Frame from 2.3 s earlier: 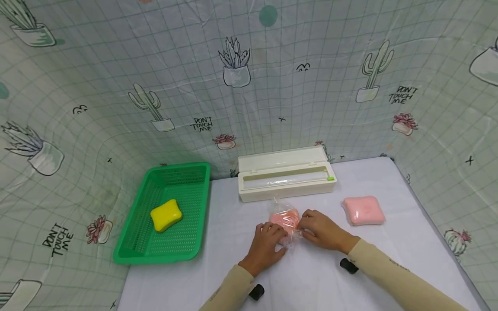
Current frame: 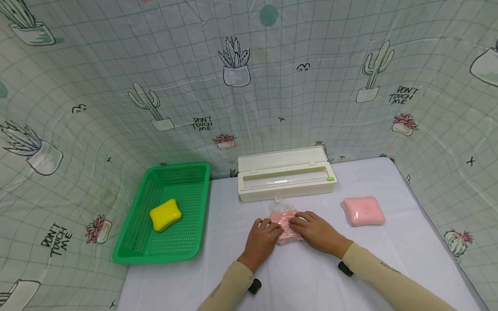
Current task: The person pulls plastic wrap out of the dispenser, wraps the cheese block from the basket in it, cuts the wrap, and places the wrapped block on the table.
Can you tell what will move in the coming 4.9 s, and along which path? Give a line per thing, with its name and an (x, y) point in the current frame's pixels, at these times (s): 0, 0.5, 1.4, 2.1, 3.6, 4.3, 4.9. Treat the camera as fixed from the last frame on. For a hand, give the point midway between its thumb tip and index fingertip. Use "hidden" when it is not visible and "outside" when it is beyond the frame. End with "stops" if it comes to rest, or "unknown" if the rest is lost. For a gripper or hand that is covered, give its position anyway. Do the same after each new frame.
left hand: (283, 231) (284, 235) (274, 210) (277, 208) (284, 231) stops
right hand: (295, 227) (294, 233) (290, 206) (287, 203) (292, 232) stops

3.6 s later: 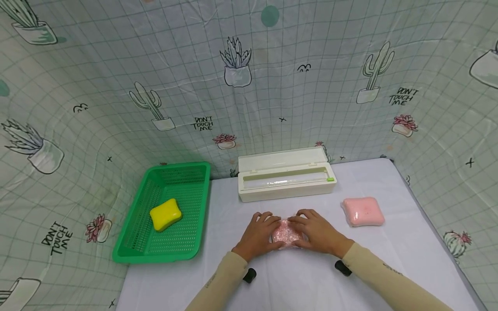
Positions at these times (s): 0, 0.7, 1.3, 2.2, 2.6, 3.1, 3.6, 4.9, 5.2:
pink cheese block in plastic wrap: (286, 232) (286, 232) (287, 232) (287, 230) (288, 230) (302, 234) (306, 244) (358, 253) (371, 252)
left hand: (284, 231) (284, 231) (285, 230) (294, 236) (291, 236) (297, 231) (293, 231) (348, 253) (363, 251)
right hand: (292, 232) (291, 231) (292, 232) (296, 220) (298, 222) (311, 223) (312, 227) (362, 251) (376, 249)

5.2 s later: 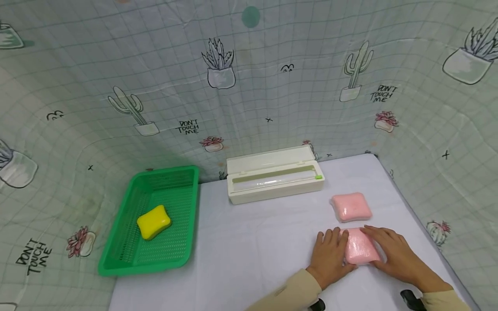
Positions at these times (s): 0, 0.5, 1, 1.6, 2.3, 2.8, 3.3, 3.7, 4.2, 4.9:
left hand: (351, 246) (356, 238) (341, 236) (269, 206) (245, 189) (246, 189) (245, 188) (244, 187) (243, 186) (240, 185)
right hand: (364, 243) (370, 235) (370, 234) (334, 212) (305, 182) (304, 181) (305, 178) (305, 176) (304, 173) (309, 172)

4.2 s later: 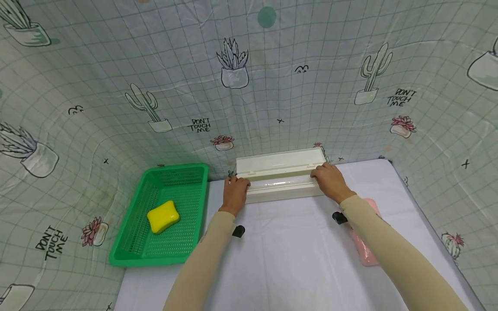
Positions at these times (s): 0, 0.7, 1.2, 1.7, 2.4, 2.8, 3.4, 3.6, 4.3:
clear plastic wrap sheet: (281, 183) (282, 182) (282, 181) (282, 180) (281, 177) (280, 175) (280, 173) stops
left hand: (251, 186) (248, 185) (248, 183) (247, 181) (244, 177) (242, 175) (239, 171) (238, 169) (235, 165)
right hand: (314, 176) (319, 175) (321, 173) (320, 170) (320, 164) (322, 161) (324, 157) (324, 154) (324, 149)

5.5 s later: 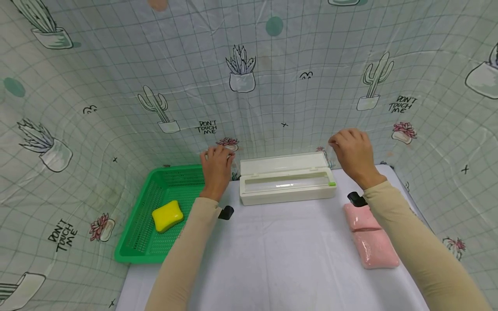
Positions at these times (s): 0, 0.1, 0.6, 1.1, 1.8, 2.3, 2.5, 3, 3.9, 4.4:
clear plastic wrap sheet: (283, 165) (283, 165) (284, 162) (284, 158) (284, 154) (284, 152) (283, 150) (283, 148) (284, 142) (285, 148)
left hand: (236, 155) (236, 154) (234, 147) (233, 142) (230, 133) (229, 127) (228, 125) (227, 119) (224, 109) (224, 119)
right hand: (332, 142) (333, 141) (334, 134) (335, 128) (338, 119) (338, 111) (339, 108) (340, 102) (344, 93) (351, 102)

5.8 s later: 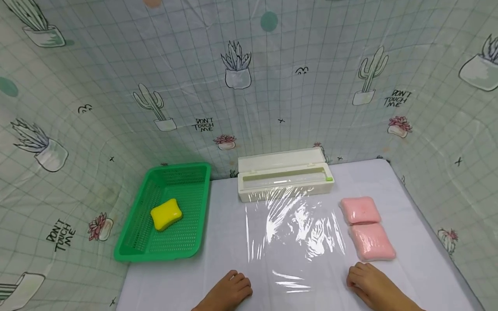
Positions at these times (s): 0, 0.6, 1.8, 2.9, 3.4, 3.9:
left hand: (254, 301) (252, 300) (217, 234) (179, 203) (176, 208) (175, 212)

